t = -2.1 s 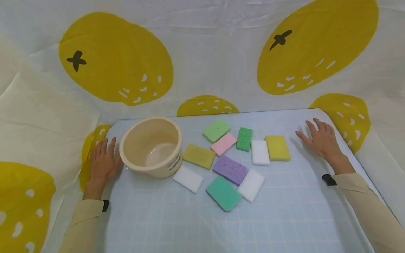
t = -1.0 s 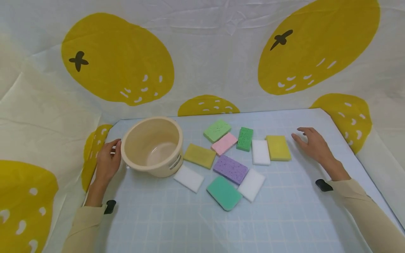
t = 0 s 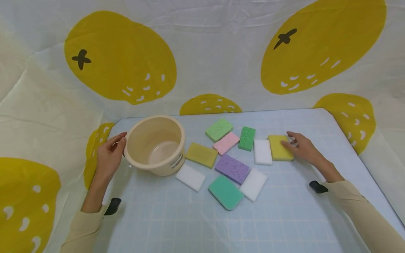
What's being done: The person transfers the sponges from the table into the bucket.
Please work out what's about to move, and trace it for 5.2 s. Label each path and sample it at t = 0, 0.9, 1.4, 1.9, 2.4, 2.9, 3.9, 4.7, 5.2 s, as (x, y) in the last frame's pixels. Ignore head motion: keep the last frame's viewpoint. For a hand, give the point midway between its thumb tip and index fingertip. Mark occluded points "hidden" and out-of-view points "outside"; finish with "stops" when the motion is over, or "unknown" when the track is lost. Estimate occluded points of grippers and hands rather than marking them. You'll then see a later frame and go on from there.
bright yellow sponge: (281, 148) (282, 145) (282, 136) (270, 128) (252, 120) (231, 115) (187, 121) (159, 140) (156, 149)
right hand: (286, 138) (286, 135) (287, 125) (275, 116) (256, 107) (234, 102) (185, 108) (157, 126) (151, 139)

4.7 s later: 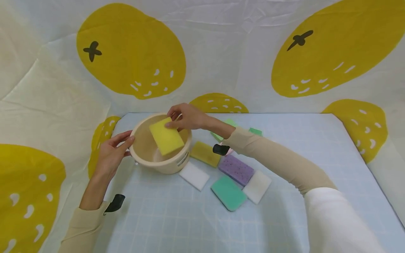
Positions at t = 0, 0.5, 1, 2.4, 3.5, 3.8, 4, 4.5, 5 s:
bright yellow sponge: (166, 136) (162, 146) (163, 152) (169, 150) stops
right hand: (165, 123) (158, 135) (157, 145) (164, 137) (194, 135) (206, 137) (214, 138) (227, 144) (235, 153)

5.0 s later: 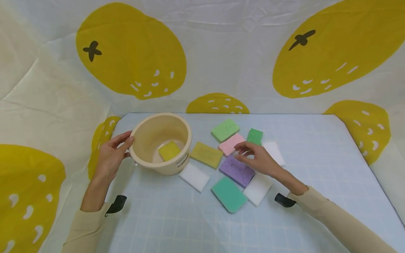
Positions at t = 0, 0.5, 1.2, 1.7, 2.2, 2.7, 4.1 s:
purple sponge: (237, 171) (237, 171) (236, 171) (236, 160) (229, 152) (220, 140) (179, 125)
right hand: (236, 154) (236, 164) (237, 164) (238, 153) (233, 144) (225, 131) (180, 115)

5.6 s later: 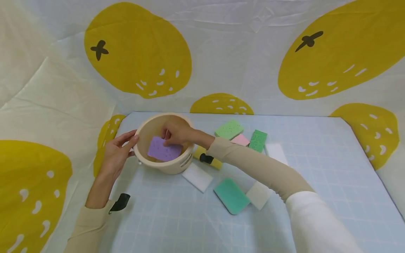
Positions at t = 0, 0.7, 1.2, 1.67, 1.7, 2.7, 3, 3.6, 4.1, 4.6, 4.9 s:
right hand: (162, 142) (165, 149) (165, 144) (164, 138) (165, 137) (182, 134) (191, 135) (208, 146) (219, 157) (228, 167) (229, 175)

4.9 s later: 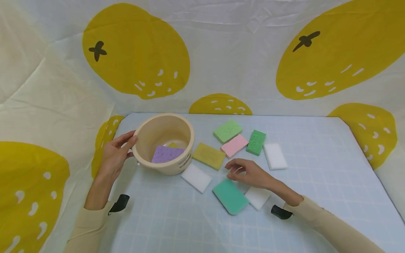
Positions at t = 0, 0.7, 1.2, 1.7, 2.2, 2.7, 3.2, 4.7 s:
teal sponge: (230, 197) (231, 197) (230, 198) (227, 188) (221, 174) (211, 161) (200, 145) (169, 134)
right hand: (227, 175) (228, 188) (227, 187) (225, 177) (220, 163) (211, 149) (200, 133) (166, 123)

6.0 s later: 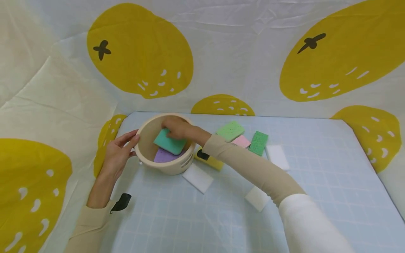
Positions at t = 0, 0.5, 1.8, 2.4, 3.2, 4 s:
right hand: (163, 132) (166, 133) (188, 126) (202, 132) (205, 146) (206, 150)

